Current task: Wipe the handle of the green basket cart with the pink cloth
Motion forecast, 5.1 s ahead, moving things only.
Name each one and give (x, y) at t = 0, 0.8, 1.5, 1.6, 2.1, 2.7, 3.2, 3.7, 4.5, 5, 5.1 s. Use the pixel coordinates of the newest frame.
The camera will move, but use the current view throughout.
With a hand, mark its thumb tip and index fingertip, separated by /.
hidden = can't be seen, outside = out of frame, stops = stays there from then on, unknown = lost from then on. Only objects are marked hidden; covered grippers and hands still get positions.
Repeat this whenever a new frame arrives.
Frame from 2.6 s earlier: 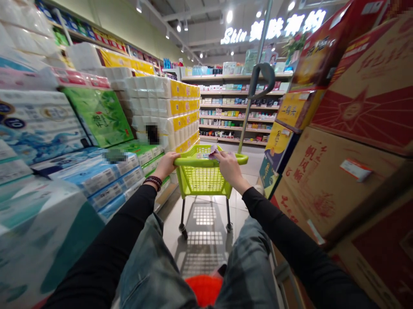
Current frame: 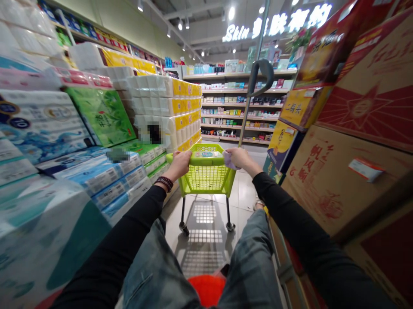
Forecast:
green basket cart: (206, 172) (204, 172) (201, 170) (200, 170) (199, 172) (196, 173) (194, 174) (196, 175) (204, 174) stops
pink cloth: (229, 159) (212, 158) (223, 154) (229, 158) (225, 157) (210, 156) (213, 163) (211, 163) (226, 168) (221, 166) (223, 167)
left hand: (185, 164)/(193, 157) (183, 164)/(191, 157) (184, 159)/(182, 151) (189, 153)/(184, 149) (209, 160)/(208, 155) (185, 167)/(190, 152) (185, 168)/(190, 153) (186, 168)/(192, 153) (185, 168)/(194, 153) (207, 174)/(206, 163) (207, 173)/(204, 163)
right hand: (232, 158)/(227, 156) (216, 170)/(207, 158) (226, 161)/(217, 155) (231, 160)/(223, 155) (229, 163)/(221, 155) (209, 165)/(199, 160) (197, 168)/(188, 153) (212, 170)/(203, 167) (232, 170)/(222, 164) (228, 169)/(220, 161) (228, 169)/(221, 159)

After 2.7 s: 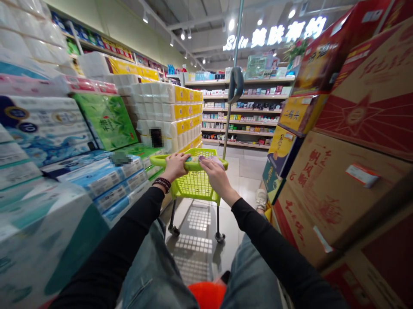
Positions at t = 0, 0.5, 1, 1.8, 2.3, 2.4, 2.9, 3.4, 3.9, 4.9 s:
pink cloth: (210, 161) (213, 168) (211, 168) (226, 173) (221, 171) (223, 171) (214, 170) (217, 174) (222, 177) (220, 186)
left hand: (186, 171)/(191, 157) (186, 172)/(191, 158) (187, 173)/(193, 157) (186, 173)/(194, 158) (207, 179)/(206, 168) (207, 177)/(205, 168) (204, 176)/(201, 167) (203, 176)/(199, 168) (203, 177)/(200, 169) (202, 180)/(199, 170)
right hand: (209, 170)/(200, 164) (197, 172)/(189, 158) (212, 175)/(203, 172) (232, 175)/(222, 169) (228, 174)/(220, 166) (228, 174)/(221, 164) (219, 179)/(215, 166) (219, 178)/(219, 166) (221, 176)/(220, 170) (221, 188)/(221, 182)

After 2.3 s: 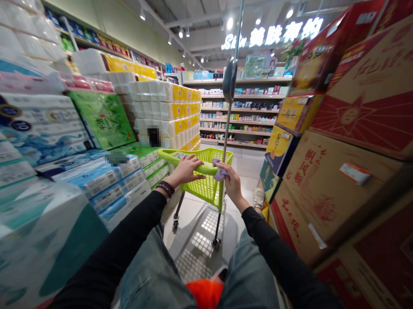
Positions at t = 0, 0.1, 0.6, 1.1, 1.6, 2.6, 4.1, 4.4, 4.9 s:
pink cloth: (219, 170) (221, 170) (212, 169) (215, 173) (220, 176) (218, 184) (224, 172) (203, 161) (204, 167)
left hand: (205, 178)/(204, 167) (205, 176)/(203, 167) (202, 174)/(199, 166) (201, 175)/(197, 167) (201, 176)/(198, 168) (200, 179)/(197, 169) (199, 175)/(193, 173) (199, 176)/(193, 173) (195, 177)/(187, 175)
right hand: (225, 172)/(218, 165) (226, 172)/(219, 163) (217, 177)/(213, 164) (217, 177)/(217, 165) (219, 175)/(218, 169) (219, 187)/(219, 180) (222, 174)/(222, 166) (208, 173)/(202, 160) (209, 172)/(204, 170)

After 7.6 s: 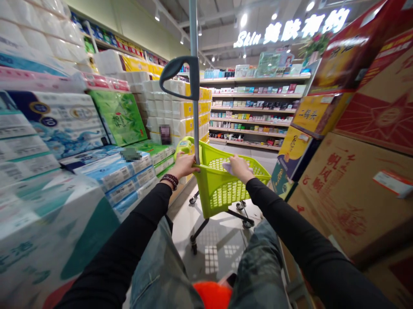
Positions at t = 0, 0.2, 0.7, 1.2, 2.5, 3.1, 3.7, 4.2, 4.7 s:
pink cloth: (228, 167) (210, 166) (219, 172) (218, 170) (219, 168) (228, 173) (211, 174) (214, 174) (221, 176)
left hand: (198, 170)/(196, 163) (199, 170)/(197, 163) (200, 171)/(197, 163) (199, 169)/(196, 162) (199, 169)/(198, 162) (196, 169)/(195, 162) (184, 167)/(184, 164) (182, 168)/(182, 165) (185, 167)/(185, 164)
right hand: (227, 167)/(228, 166) (209, 165)/(209, 164) (218, 172)/(213, 169) (218, 170)/(215, 170) (219, 171)/(214, 168) (229, 172)/(229, 175) (213, 173)/(207, 171) (215, 176)/(210, 172) (222, 178)/(217, 173)

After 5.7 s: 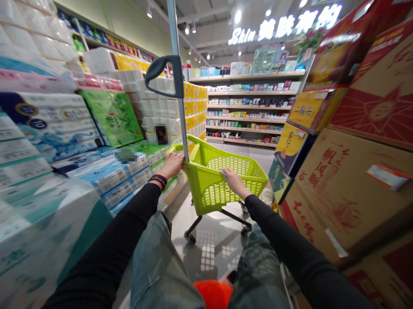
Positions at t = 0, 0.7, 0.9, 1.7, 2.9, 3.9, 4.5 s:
pink cloth: (224, 173) (223, 170) (217, 170) (225, 173) (220, 172) (223, 173) (204, 171)
left hand: (184, 167)/(184, 163) (185, 166)/(185, 162) (184, 166)/(184, 162) (184, 166)/(184, 163) (198, 166)/(203, 165) (189, 168)/(196, 166) (189, 168)/(196, 166)
right hand: (223, 173)/(219, 170) (224, 173)/(219, 168) (220, 173)/(214, 168) (225, 174)/(221, 172) (221, 175)/(218, 173) (224, 175)/(220, 172) (204, 174)/(201, 170)

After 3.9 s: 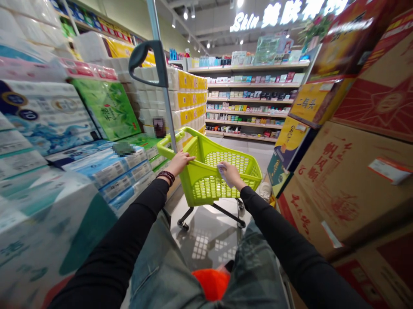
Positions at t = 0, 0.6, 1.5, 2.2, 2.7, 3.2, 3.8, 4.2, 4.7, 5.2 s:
pink cloth: (222, 167) (203, 165) (234, 175) (222, 167) (215, 164) (226, 168) (236, 169) (229, 172) (218, 168) (238, 172)
left hand: (188, 162)/(195, 160) (188, 162)/(195, 160) (189, 160)/(196, 159) (191, 161)/(198, 159) (192, 161)/(200, 159) (193, 162)/(200, 160) (194, 162)/(200, 161) (193, 162)/(199, 161) (194, 162)/(200, 161) (201, 173)/(213, 167)
right hand: (223, 169)/(219, 166) (203, 168)/(200, 164) (234, 173)/(231, 169) (215, 170)/(215, 170) (219, 170)/(212, 164) (227, 172)/(221, 167) (233, 172)/(229, 165) (233, 178)/(225, 172) (223, 174)/(217, 169) (237, 173)/(235, 167)

